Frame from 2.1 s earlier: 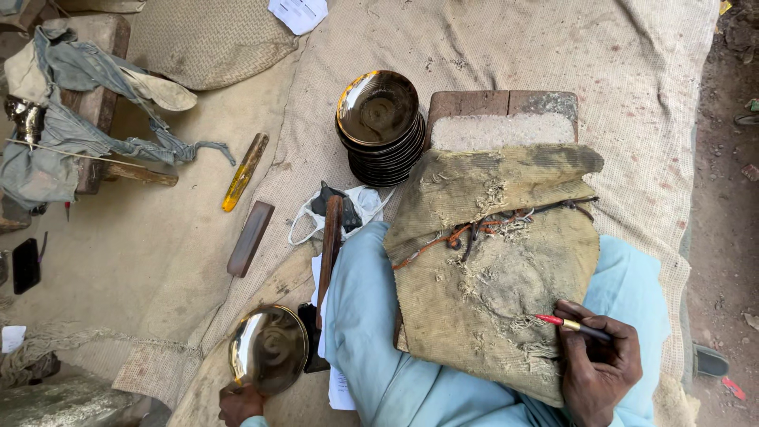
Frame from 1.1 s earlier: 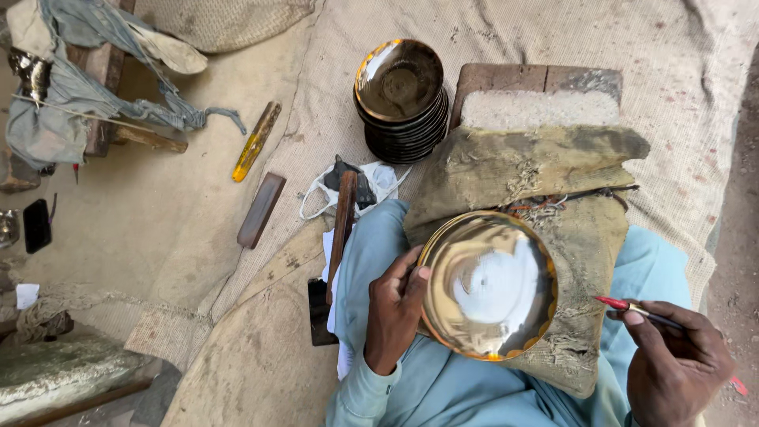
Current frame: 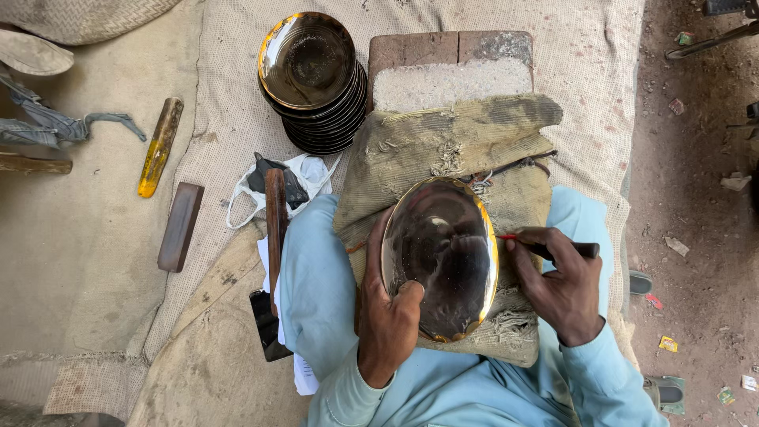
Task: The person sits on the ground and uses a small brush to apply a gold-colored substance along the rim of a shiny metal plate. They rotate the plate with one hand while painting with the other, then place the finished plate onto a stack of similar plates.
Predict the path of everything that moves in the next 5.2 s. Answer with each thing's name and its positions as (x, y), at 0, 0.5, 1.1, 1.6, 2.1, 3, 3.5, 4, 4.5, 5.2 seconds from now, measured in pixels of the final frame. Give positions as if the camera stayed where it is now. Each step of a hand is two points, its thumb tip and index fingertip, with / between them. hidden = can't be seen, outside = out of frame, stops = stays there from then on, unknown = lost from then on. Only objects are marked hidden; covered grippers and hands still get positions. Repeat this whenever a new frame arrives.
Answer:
red-tipped brush tool with black handle: (547, 244) (542, 237) (540, 238) (546, 243) (548, 239) (551, 248) (546, 245) (554, 252) (553, 264) (547, 263)
left hand: (412, 289)/(394, 212) (411, 284)/(398, 212) (412, 282)/(398, 211) (421, 291)/(381, 241) (422, 288)/(380, 244) (427, 296)/(382, 254) (425, 295)/(379, 251) (427, 295)/(380, 254) (431, 295)/(381, 256) (435, 294)/(384, 248)
right hand: (511, 242)/(520, 237) (509, 236)/(516, 234) (515, 250)/(512, 241) (517, 242)/(525, 234) (517, 237)/(521, 227) (520, 249)/(525, 244) (520, 248)/(521, 238) (523, 255)/(528, 249) (520, 257)/(525, 252) (523, 276)/(521, 267)

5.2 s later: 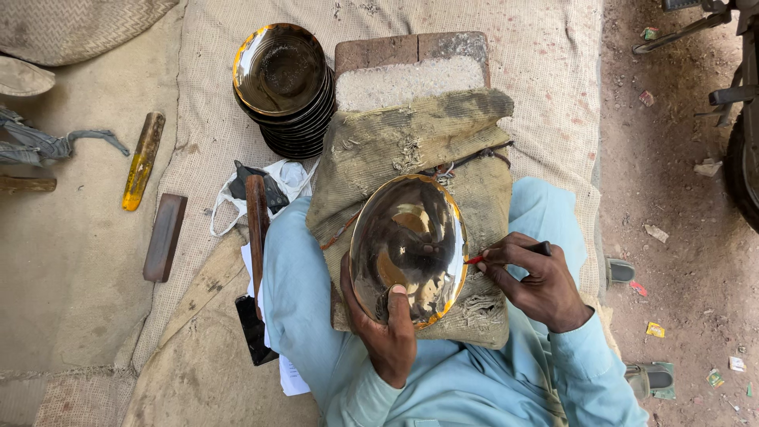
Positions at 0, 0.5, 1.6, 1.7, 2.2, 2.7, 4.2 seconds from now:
right hand: (486, 269)/(483, 261) (481, 244)/(489, 239) (484, 246)/(489, 241) (479, 247)/(482, 241) (486, 260)/(483, 250) (479, 258)/(488, 253) (482, 239)/(490, 234)

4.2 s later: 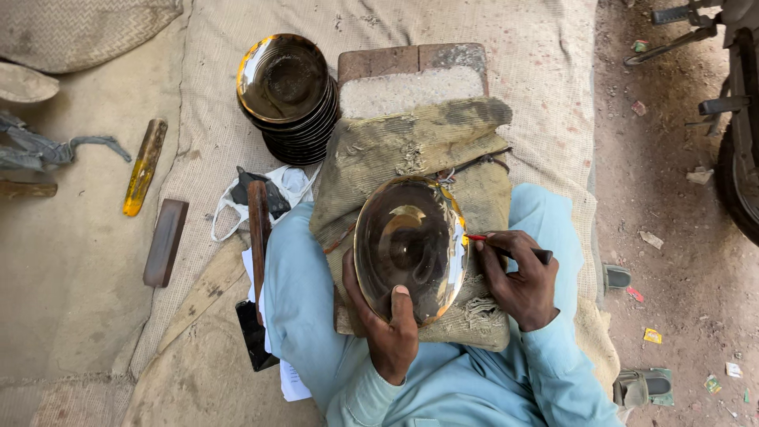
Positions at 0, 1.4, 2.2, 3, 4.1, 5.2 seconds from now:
left hand: (399, 292)/(353, 252) (403, 293)/(353, 259) (402, 294)/(352, 260) (389, 286)/(356, 218) (399, 296)/(350, 254) (407, 292)/(352, 255)
right hand: (480, 245)/(488, 240) (477, 255)/(484, 252) (483, 267)/(482, 259) (483, 265)/(488, 258) (488, 257)/(485, 245) (489, 266)/(485, 255)

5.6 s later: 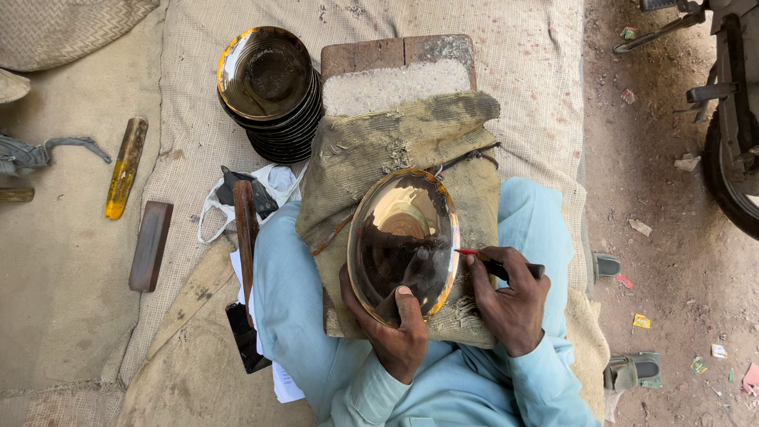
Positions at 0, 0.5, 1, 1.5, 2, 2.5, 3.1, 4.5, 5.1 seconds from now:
red-tipped brush tool with black handle: (499, 261) (499, 262) (496, 259) (505, 239) (493, 229) (492, 227) (492, 241) (498, 226) (494, 220)
left hand: (404, 292)/(345, 261) (403, 291)/(345, 262) (403, 288)/(344, 255) (388, 282)/(338, 235) (393, 285)/(340, 244) (395, 286)/(341, 245) (397, 283)/(342, 247) (392, 278)/(345, 237) (391, 281)/(344, 237)
right hand: (471, 259)/(480, 253) (471, 262)/(475, 258) (473, 275)/(474, 263) (476, 238)/(487, 231) (465, 226)/(472, 221) (472, 238)/(472, 228) (466, 241)/(472, 236) (471, 223)/(479, 219) (468, 225)/(473, 219)

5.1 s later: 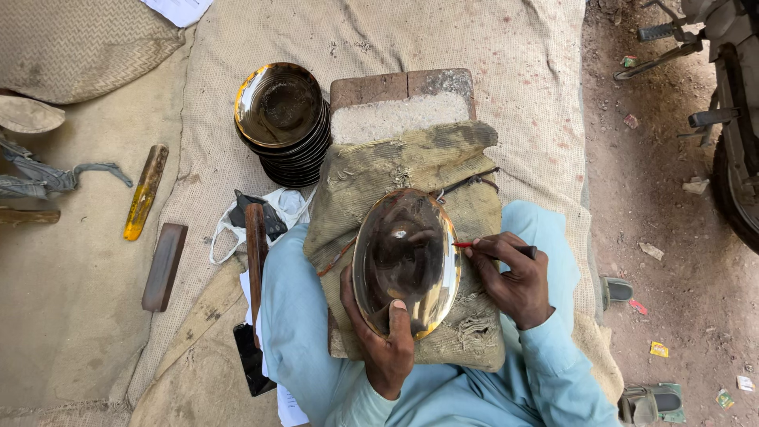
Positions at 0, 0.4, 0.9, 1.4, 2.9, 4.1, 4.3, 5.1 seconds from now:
red-tipped brush tool with black handle: (495, 248) (497, 250) (500, 269) (500, 269) (497, 275) (496, 249) (499, 250) (495, 262)
left hand: (397, 307)/(352, 265) (399, 308)/(354, 265) (400, 306)/(354, 266) (402, 307)/(354, 269) (388, 292)/(349, 234) (400, 297)/(349, 260) stops
right hand: (470, 253)/(475, 246) (476, 262)/(479, 256) (472, 265)/(477, 263) (481, 281)/(478, 275) (475, 290)/(477, 280) (478, 262)/(476, 251) (476, 261)/(483, 254) (474, 275)/(473, 264)

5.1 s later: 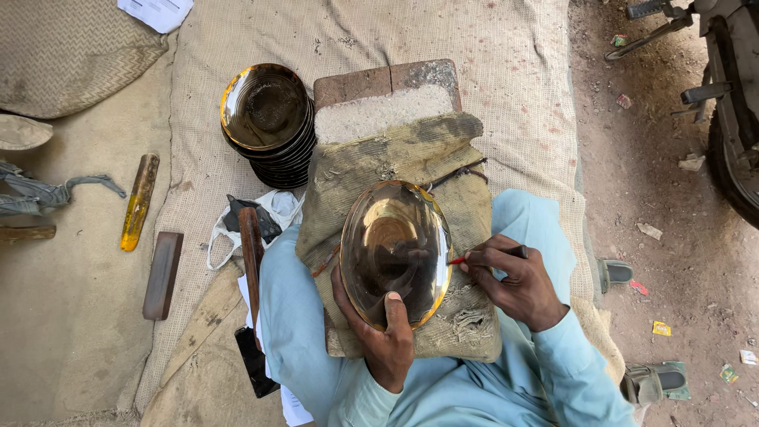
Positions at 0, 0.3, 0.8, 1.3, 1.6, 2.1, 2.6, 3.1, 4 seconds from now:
red-tipped brush tool with black handle: (487, 256) (486, 257) (494, 247) (492, 243) (490, 241) (491, 265) (492, 262) (496, 252) (493, 244)
left hand: (392, 298)/(337, 263) (390, 296)/(337, 255) (396, 305)/(340, 269) (398, 300)/(340, 269) (396, 304)/(338, 270) (398, 303)/(341, 270) (399, 305)/(340, 271) (374, 294)/(338, 227) (398, 309)/(341, 265)
right hand: (467, 270)/(466, 259) (468, 271)/(467, 262) (469, 249)/(475, 242) (467, 243)/(471, 236) (470, 254)/(471, 245) (466, 261)/(472, 259) (474, 273)/(470, 263) (473, 263)/(477, 257) (473, 253)/(471, 242)

